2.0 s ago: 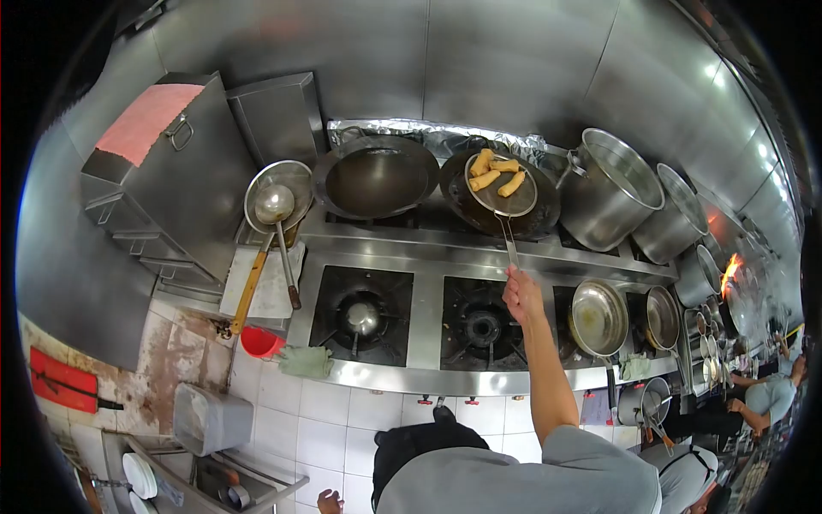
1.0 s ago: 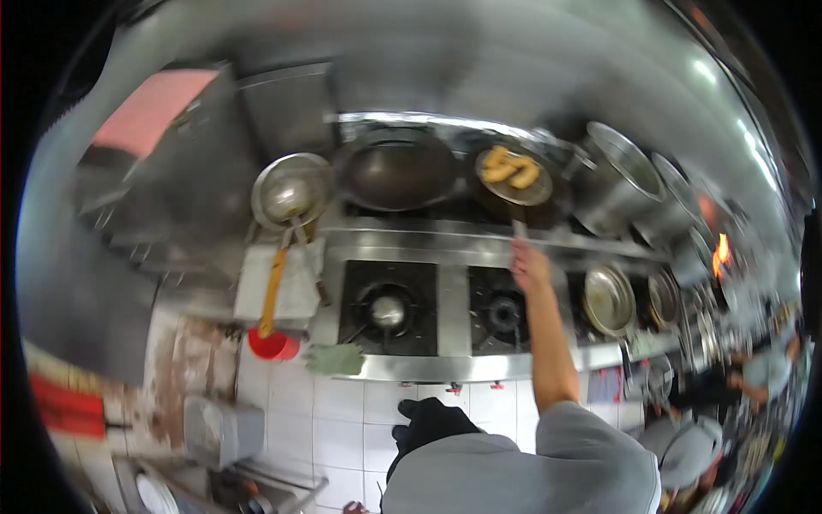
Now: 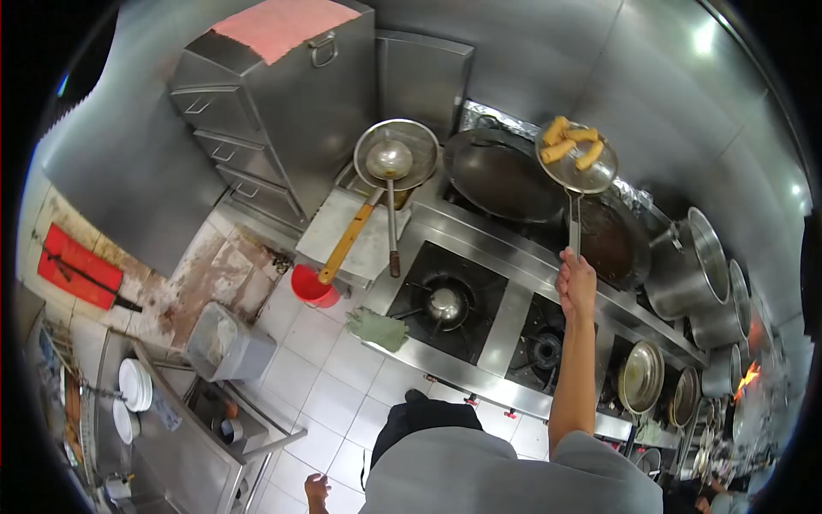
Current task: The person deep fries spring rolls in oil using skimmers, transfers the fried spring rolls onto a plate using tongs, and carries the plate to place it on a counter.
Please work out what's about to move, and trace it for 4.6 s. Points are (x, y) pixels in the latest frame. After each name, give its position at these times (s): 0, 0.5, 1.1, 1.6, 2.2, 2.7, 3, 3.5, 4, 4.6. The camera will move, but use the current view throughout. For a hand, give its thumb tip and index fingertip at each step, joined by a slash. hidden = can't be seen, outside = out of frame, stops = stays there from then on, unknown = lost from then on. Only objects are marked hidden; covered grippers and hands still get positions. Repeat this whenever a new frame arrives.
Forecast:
wire mesh skimmer with metal handle: (577, 161) (395, 159) (407, 159) (402, 162) (393, 164) stops
fried spring roll: (590, 155) (398, 152) (392, 172) (357, 237) hidden hidden hidden hidden hidden hidden
fried spring roll: (557, 152) (368, 159) (366, 178) hidden hidden hidden hidden hidden hidden hidden
fried spring roll: (582, 135) (386, 136) (379, 157) hidden hidden hidden hidden hidden hidden hidden
fried spring roll: (555, 131) (361, 141) (355, 166) hidden hidden hidden hidden hidden hidden hidden
left hand: (325, 472)/(318, 468) (326, 476)/(318, 473) outside outside outside outside outside outside outside outside
right hand: (569, 245)/(564, 254) (414, 236)/(411, 244) (411, 233)/(414, 237) (341, 313)/(352, 295) outside (143, 487)/(134, 477) (137, 482)/(127, 471) (138, 484)/(129, 473) (190, 508)/(187, 504) outside

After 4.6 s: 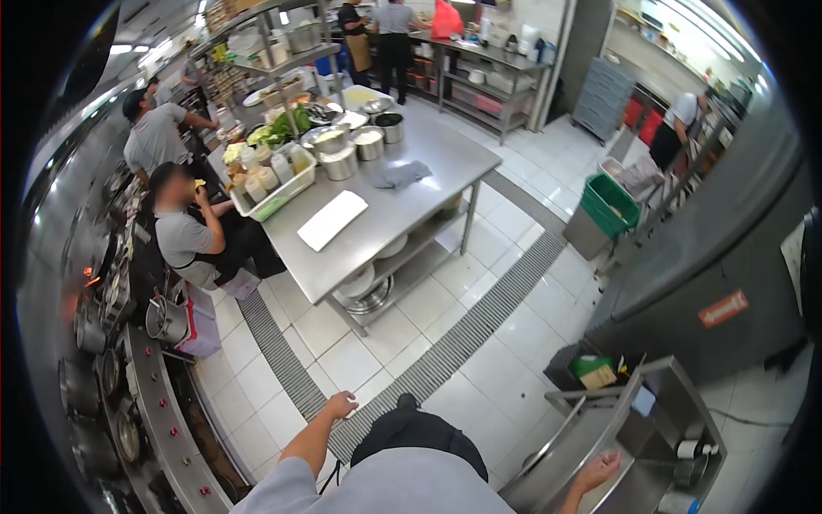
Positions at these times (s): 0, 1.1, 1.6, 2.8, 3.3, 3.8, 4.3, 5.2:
white rectangular plate: (333, 220) (331, 223) (311, 258) outside outside outside outside outside
left hand: (359, 402)/(353, 395) (308, 240)/(311, 241) (283, 279)/(287, 279) outside outside outside outside outside
right hand: (603, 454)/(618, 448) (352, 194)/(354, 190) (327, 225)/(321, 223) outside unknown

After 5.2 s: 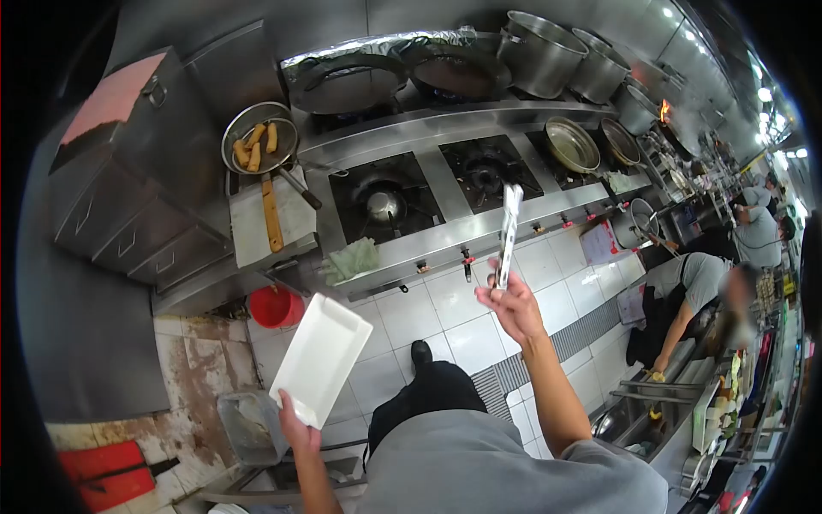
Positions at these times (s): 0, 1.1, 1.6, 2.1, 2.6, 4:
white rectangular plate: (321, 360) (394, 253) (289, 228) (229, 241) (245, 201) (246, 188)
metal tongs: (509, 235) (383, 218) (371, 192) (255, 131) (257, 136) (226, 130)
fried spring roll: (271, 137) (271, 137) (271, 137) (271, 137) (269, 139) (250, 205)
left hand: (280, 390)/(295, 378) (356, 232)/(368, 239) (247, 223)/(262, 229) (196, 266)/(213, 261) (218, 222)/(233, 221) (221, 210)/(236, 208)
right hand: (499, 284)/(498, 261) (401, 267)/(412, 255) (378, 244)/(387, 239) (270, 143)/(286, 140) (269, 142)/(279, 143) (250, 127)/(263, 124)

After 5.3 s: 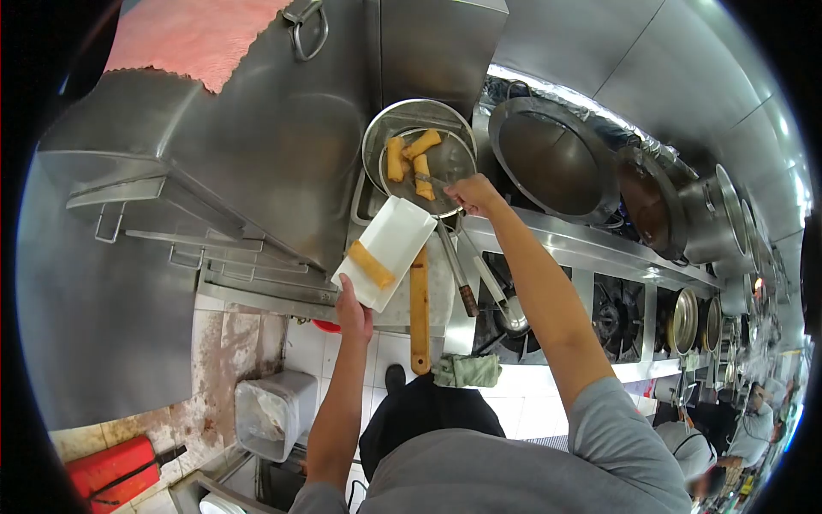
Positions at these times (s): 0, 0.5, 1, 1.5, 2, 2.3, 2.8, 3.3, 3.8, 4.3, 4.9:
white rectangular plate: (384, 253) (388, 244) (392, 238) (395, 239) (399, 231) (400, 229) (394, 233) (384, 241) (385, 234) (391, 227) (390, 251)
metal tongs: (437, 184) (458, 184) (421, 230) (434, 133) (444, 148) (450, 170) (428, 152) (408, 162) (434, 154) (426, 179) (517, 200)
fried spring roll: (370, 265) (375, 255) (381, 250) (382, 250) (388, 241) (389, 239) (381, 245) (371, 254) (373, 246) (379, 240) (372, 268)
fried spring roll: (423, 177) (441, 177) (392, 229) (398, 229) (403, 220) (405, 217) (392, 225) (383, 233) (383, 225) (388, 220) (386, 247)
fried spring roll: (421, 144) (421, 144) (421, 144) (421, 144) (433, 151) (429, 174) (405, 212) (398, 220) (398, 213) (403, 208) (404, 233)
fried spring roll: (396, 159) (396, 159) (396, 159) (396, 159) (396, 159) (396, 159) (396, 159) (403, 158) (415, 151) (413, 183) (411, 211)
left hand: (341, 274)/(357, 266) (345, 263)/(361, 257) (354, 259)/(370, 252) (355, 260)/(371, 255) (361, 251)/(378, 247) (364, 248)/(380, 246) (357, 257)/(373, 251) (346, 265)/(363, 258) (347, 256)/(364, 250) (352, 249)/(369, 245) (340, 280)/(358, 270)
right hand: (443, 185)/(456, 195) (472, 190)/(481, 202) (442, 240)/(454, 235) (448, 130)/(449, 128) (462, 144)/(465, 138) (463, 168)/(475, 160) (440, 167)/(457, 167) (421, 154)/(429, 158) (447, 157)/(458, 167) (446, 174)/(466, 173) (539, 224)/(538, 225)

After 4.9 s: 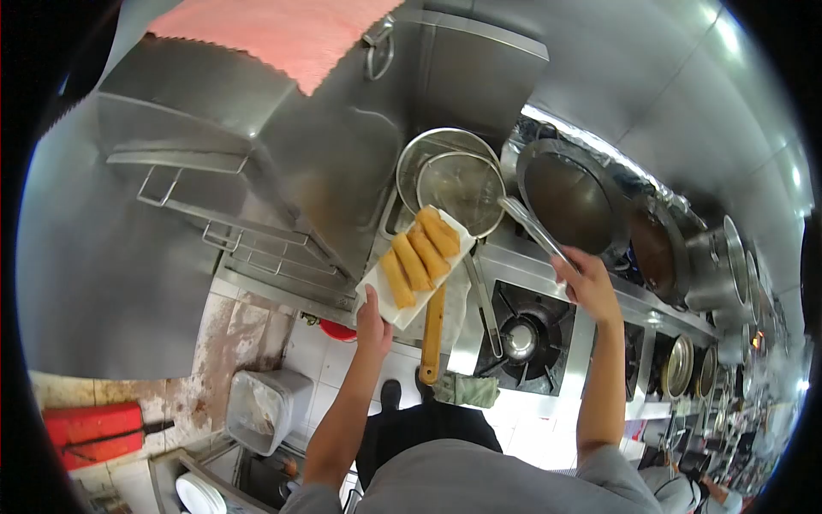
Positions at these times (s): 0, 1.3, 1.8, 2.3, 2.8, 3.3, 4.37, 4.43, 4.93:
white rectangular plate: (415, 266) outside outside outside outside outside hidden hidden hidden
fried spring roll: (397, 279) outside outside outside outside outside hidden hidden hidden
fried spring roll: (411, 262) outside outside outside outside outside hidden hidden hidden
fried spring roll: (428, 252) outside outside outside outside hidden hidden hidden hidden
fried spring roll: (438, 233) outside outside outside outside hidden hidden hidden hidden
left hand: (366, 286)/(381, 279) outside outside outside outside outside unknown

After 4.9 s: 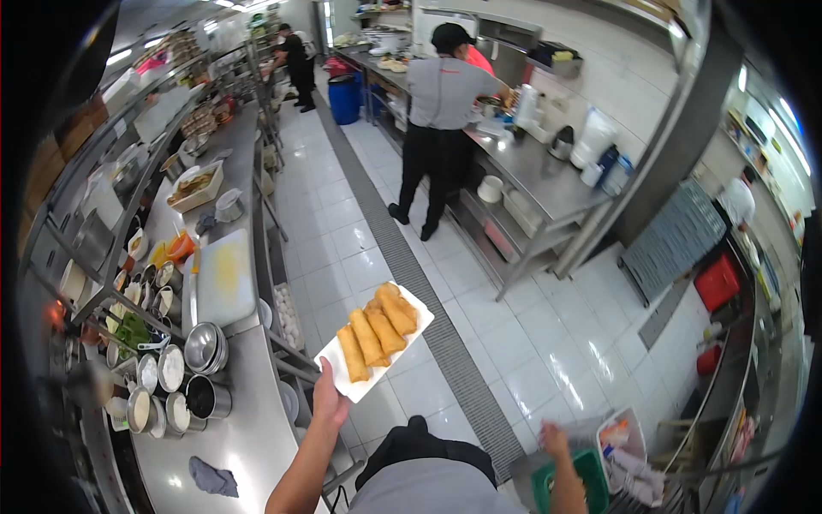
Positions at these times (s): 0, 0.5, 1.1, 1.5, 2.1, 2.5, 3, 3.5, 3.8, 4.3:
white rectangular plate: (375, 341) (361, 237) (293, 200) (261, 174) (271, 134) (294, 109) (352, 84) (385, 71) (406, 67) (447, 59)
fried spring roll: (352, 355) (346, 251) (286, 212) (253, 184) (262, 139) (286, 113) (345, 86) (377, 72) (399, 68) (440, 61)
fried spring roll: (367, 338) (356, 236) (290, 200) (257, 175) (267, 134) (292, 109) (351, 83) (383, 71) (405, 66) (446, 59)
fried spring roll: (384, 328) (365, 225) (295, 190) (263, 168) (272, 131) (298, 106) (357, 81) (389, 69) (411, 65) (451, 57)
fried spring roll: (397, 310) (371, 209) (298, 178) (265, 158) (275, 125) (303, 101) (361, 77) (394, 67) (416, 62) (456, 55)
left hand: (322, 355)/(342, 347) (322, 249)/(337, 246) (268, 220)/(280, 217) (240, 188)/(250, 189) (252, 137)/(258, 141) (277, 111)/(284, 115) (336, 83)/(343, 88) (372, 68)/(378, 73) (395, 63)/(402, 68) (436, 56)/(443, 61)
right hand: (543, 423)/(541, 429) (540, 403)/(540, 399) (453, 182)/(458, 190) (432, 238)/(439, 246) (358, 156)/(362, 162) (369, 172)/(374, 180) (376, 171)/(374, 180) (383, 134)/(383, 140) (351, 162)/(345, 167) (376, 146)/(374, 152)

